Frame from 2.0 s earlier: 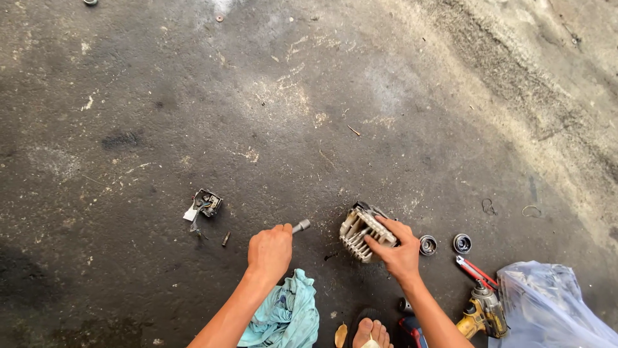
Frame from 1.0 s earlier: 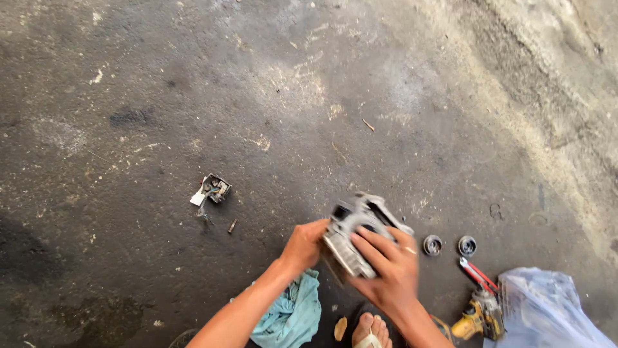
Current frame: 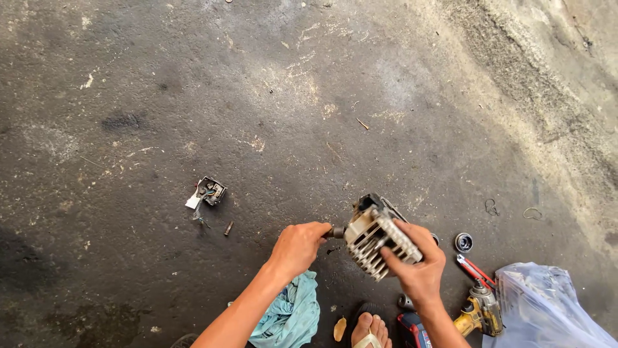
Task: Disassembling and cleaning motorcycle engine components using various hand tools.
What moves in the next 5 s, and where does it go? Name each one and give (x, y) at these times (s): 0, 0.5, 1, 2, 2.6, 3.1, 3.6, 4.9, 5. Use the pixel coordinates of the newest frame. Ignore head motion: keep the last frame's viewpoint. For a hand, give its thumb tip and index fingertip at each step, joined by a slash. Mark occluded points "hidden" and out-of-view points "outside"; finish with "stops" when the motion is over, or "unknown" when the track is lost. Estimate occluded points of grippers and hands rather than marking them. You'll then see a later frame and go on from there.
finned metal cylinder head: (380, 237) (374, 242) (362, 247) (367, 242) (366, 220) (357, 234) (351, 229) (356, 238) (368, 232)
left hand: (320, 240)/(323, 235) (335, 239)/(346, 223) (324, 242)/(335, 229) (313, 249)/(314, 240) (329, 218)/(339, 205) (318, 238)/(327, 225) (327, 230)/(331, 212) (320, 234)/(329, 216) (333, 237)/(338, 219)
right hand: (384, 254)/(397, 222) (355, 276)/(362, 250) (351, 269)/(359, 238) (367, 251)/(376, 228) (338, 253)/(350, 222) (352, 259)/(362, 226) (338, 262)/(344, 229) (343, 263)/(349, 231) (355, 266)/(364, 234)

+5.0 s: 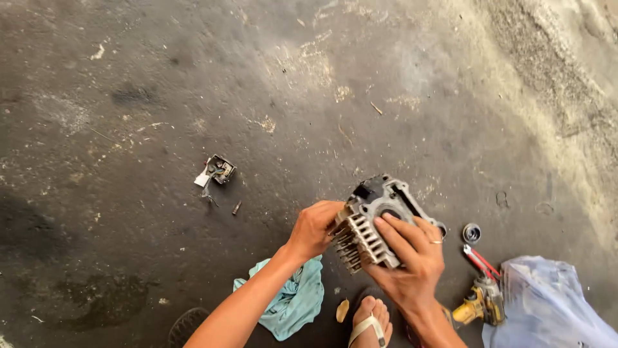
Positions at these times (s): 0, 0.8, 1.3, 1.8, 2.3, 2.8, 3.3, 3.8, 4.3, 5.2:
finned metal cylinder head: (381, 224) (407, 240) (398, 229) (392, 239) (395, 231) (382, 243) (394, 253) (394, 257) (403, 263) (426, 255)
steel socket with extension bar: hidden hidden hidden hidden (293, 217) (316, 236) (352, 254) hidden hidden (373, 219)
left hand: (343, 227)/(349, 210) (358, 223)/(361, 206) (358, 227)/(360, 211) (353, 233)/(360, 219) (289, 225)/(289, 219) (310, 249)/(314, 237) (340, 265)/(338, 265) (344, 242)/(354, 230) (352, 227)/(356, 206) (363, 214)/(369, 204)
right hand: (366, 258)/(377, 226) (377, 269)/(396, 235) (379, 267)/(395, 234) (381, 261)/(394, 231) (400, 243)/(416, 216) (390, 244)/(391, 225) (418, 254)/(401, 244) (369, 298)/(384, 269) (370, 306)/(379, 277) (408, 286)/(430, 254)

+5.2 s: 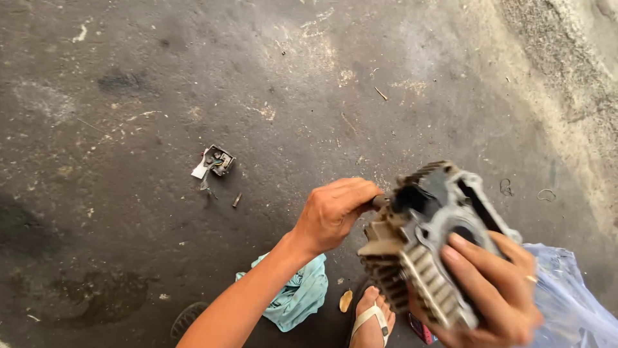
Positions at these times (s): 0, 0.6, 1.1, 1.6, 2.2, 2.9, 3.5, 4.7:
finned metal cylinder head: (433, 244) (402, 223) (368, 219) (395, 218) (375, 158) (344, 151) stops
steel socket with extension bar: (377, 203) (345, 200) (324, 198) (287, 188) (259, 195) stops
black valve spring: hidden hidden hidden (323, 61) (323, 61) (323, 61) outside (264, 49)
left hand: (370, 203)/(378, 193) (353, 214)/(366, 199) (322, 198)/(331, 181) (284, 201)/(283, 193) (264, 150)/(255, 147) (186, 39)/(164, 27) (207, 54)/(187, 47) (225, 61)/(226, 57)
right hand: (417, 281)/(444, 250) (385, 260)/(408, 229) (360, 243)/(367, 209) (402, 228)/(416, 202) (366, 174)/(386, 150) (287, 60)/(287, 34) outside (261, 52)/(267, 51)

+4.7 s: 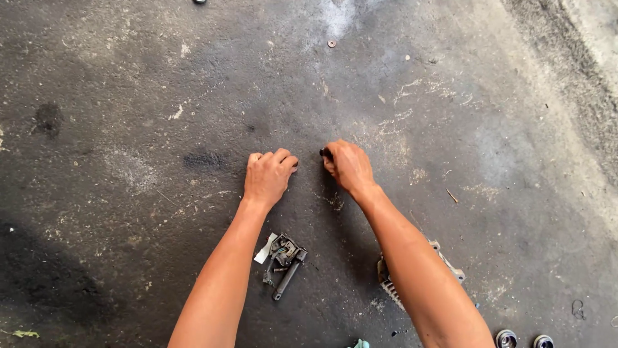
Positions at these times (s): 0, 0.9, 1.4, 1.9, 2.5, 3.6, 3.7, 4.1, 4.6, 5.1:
black valve spring: (326, 154) (397, 175) outside outside hidden hidden hidden hidden hidden hidden
small round black spring retainer: hidden hidden hidden hidden (295, 219) outside outside hidden hidden hidden
left hand: (293, 168)/(294, 165) (320, 168)/(320, 165) outside outside (289, 229)/(291, 210) outside outside outside (382, 305)/(458, 278) (421, 319)/(424, 265)
right hand: (327, 162)/(333, 162) (388, 187)/(388, 175) outside outside outside outside outside outside outside outside

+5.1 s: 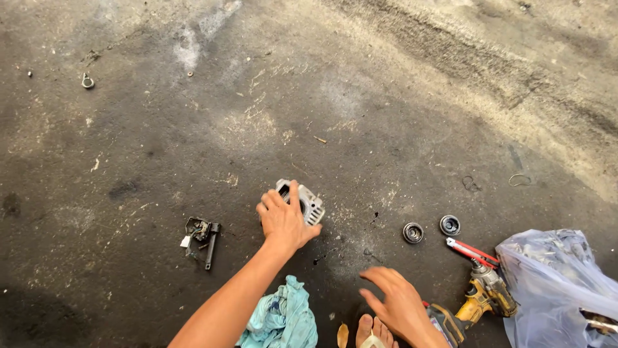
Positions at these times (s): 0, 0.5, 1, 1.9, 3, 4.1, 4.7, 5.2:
finned metal cylinder head: (300, 203) (292, 224) (281, 221) (287, 223) hidden (280, 224) stops
steel socket with extension bar: (211, 246) (211, 246) (207, 249) (217, 255) hidden hidden outside (105, 272)
light teal rag: (280, 317) (280, 317) (280, 317) (280, 317) (230, 229) outside outside outside
left hand: (312, 225)/(291, 184) (266, 235)/(267, 225) (228, 270)/(229, 269) (219, 270)/(216, 264) (217, 277)/(204, 246) outside outside (115, 295)/(129, 311)
right hand: (364, 294)/(363, 277) (293, 278)/(288, 236) (282, 255)/(272, 223) (286, 249)/(283, 213) (192, 256)/(215, 257) (213, 343)/(209, 299) (259, 250)/(242, 240) (219, 319)/(217, 296)

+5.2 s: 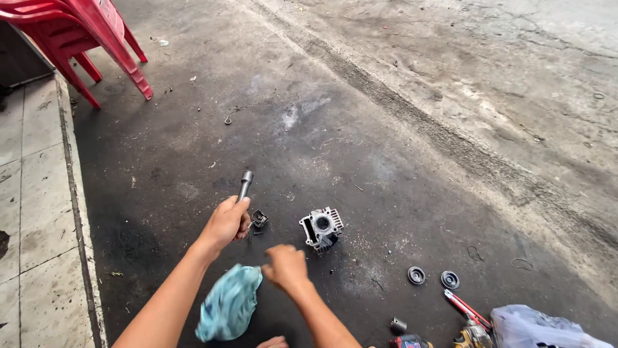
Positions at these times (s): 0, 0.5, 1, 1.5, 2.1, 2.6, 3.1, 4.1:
finned metal cylinder head: (322, 229) (314, 224) (321, 220) (346, 244) (333, 239) (327, 245) (327, 229) (350, 197)
steel socket with extension bar: (244, 189) (269, 205) (279, 214) (311, 230) hidden hidden hidden hidden
light teal rag: (230, 303) (236, 247) stops
left hand: (245, 201)/(247, 212) (270, 212)/(276, 221) (277, 221)/(284, 225) (303, 235)/(305, 235) (315, 254)/(322, 246) (320, 262)/(325, 251) (325, 248)/(327, 241) (341, 217)/(337, 217)
right hand: (267, 271)/(270, 256) (304, 253)/(310, 222) (307, 236)/(315, 216) (376, 244)/(359, 237) (327, 265)/(335, 235) (317, 268)/(324, 240) (317, 248)/(322, 223) (343, 216)/(354, 189)

